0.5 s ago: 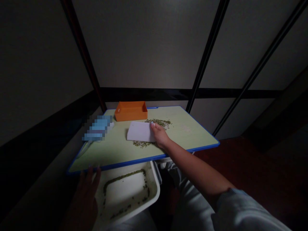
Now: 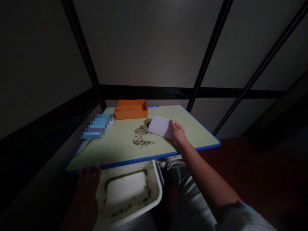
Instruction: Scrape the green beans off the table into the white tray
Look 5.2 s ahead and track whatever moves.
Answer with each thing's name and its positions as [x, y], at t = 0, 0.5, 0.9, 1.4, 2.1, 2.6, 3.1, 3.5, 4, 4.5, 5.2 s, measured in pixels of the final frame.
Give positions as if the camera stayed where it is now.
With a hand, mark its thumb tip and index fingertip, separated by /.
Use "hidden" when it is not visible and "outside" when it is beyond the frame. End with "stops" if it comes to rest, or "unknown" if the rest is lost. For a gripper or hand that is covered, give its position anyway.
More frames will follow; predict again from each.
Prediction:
white plastic scraper: [161, 127] [152, 130] [148, 129] [143, 128] [167, 130] [164, 133] [165, 135] [164, 139] [156, 147] [169, 135] [167, 138]
pile of green beans: [143, 132] [140, 137] [141, 142] [140, 141] [151, 126] stops
left hand: [91, 196]/[98, 171] [93, 194]/[99, 170] [91, 196]/[99, 170] [91, 195]/[100, 170] [101, 190]/[109, 167] stops
right hand: [171, 119]/[169, 125] [162, 121]/[162, 128] [158, 121]/[157, 128] [151, 118]/[151, 126] [176, 121]/[174, 125] [171, 124]/[169, 125] [171, 126]/[168, 126] [171, 128]/[167, 129] [163, 135]/[159, 135] [174, 129]/[175, 124] [171, 132]/[171, 128]

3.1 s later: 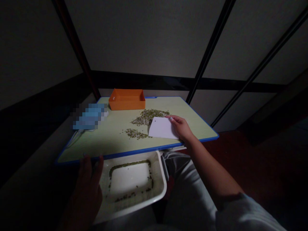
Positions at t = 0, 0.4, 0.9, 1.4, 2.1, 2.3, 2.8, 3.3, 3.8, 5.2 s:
white plastic scraper: [162, 128] [161, 131] [153, 140] [166, 127] [164, 130] [163, 131] [161, 131] [160, 130] [159, 132] [153, 133]
right hand: [169, 118]/[166, 118] [168, 121]/[165, 121] [160, 128]/[155, 127] [172, 121]/[173, 116] [169, 124]/[169, 120] [168, 125]/[168, 120] [166, 125]/[166, 120] [165, 125]/[165, 120] [164, 126]/[165, 121] [159, 127]/[159, 122]

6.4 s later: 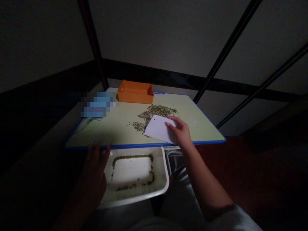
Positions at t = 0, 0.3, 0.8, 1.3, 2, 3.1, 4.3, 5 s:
white plastic scraper: [160, 128] [159, 128] [157, 128] [156, 129] [153, 133] [155, 130] [146, 133] [145, 128]
right hand: [166, 123]/[167, 118] [166, 122]/[166, 118] [163, 124]/[164, 118] [163, 125]/[163, 119] [159, 129]/[158, 122] [161, 124]/[161, 119] [152, 127]/[152, 120] [151, 125]/[151, 118]

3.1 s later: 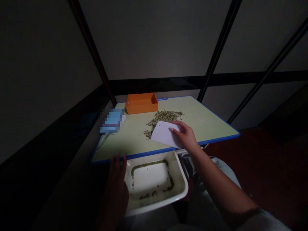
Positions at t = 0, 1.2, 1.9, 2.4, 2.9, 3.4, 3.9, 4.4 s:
white plastic scraper: [166, 134] [158, 138] [156, 134] [157, 139] [158, 136] [156, 133] [156, 133] [158, 130]
right hand: [170, 128]/[170, 123] [163, 132]/[161, 126] [161, 130]/[160, 124] [162, 133]/[160, 126] [166, 131]/[166, 124] [164, 131]/[165, 123] [164, 129]/[164, 121] [166, 128]/[166, 120]

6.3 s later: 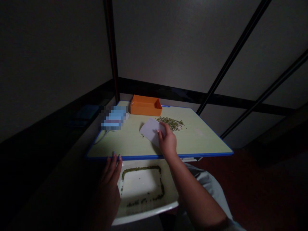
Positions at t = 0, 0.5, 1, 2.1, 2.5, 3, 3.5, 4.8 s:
white plastic scraper: [152, 131] [149, 132] [147, 137] [150, 146] [152, 138] [140, 140] [141, 143] [139, 143]
left hand: [112, 182]/[122, 161] [108, 180]/[115, 159] stops
right hand: [159, 131]/[159, 124] [157, 131]/[156, 124] [156, 134]/[154, 127] [158, 141]/[155, 135] [160, 135]/[159, 129] [148, 135]/[145, 129] [149, 138]/[146, 131] [146, 137]/[143, 132]

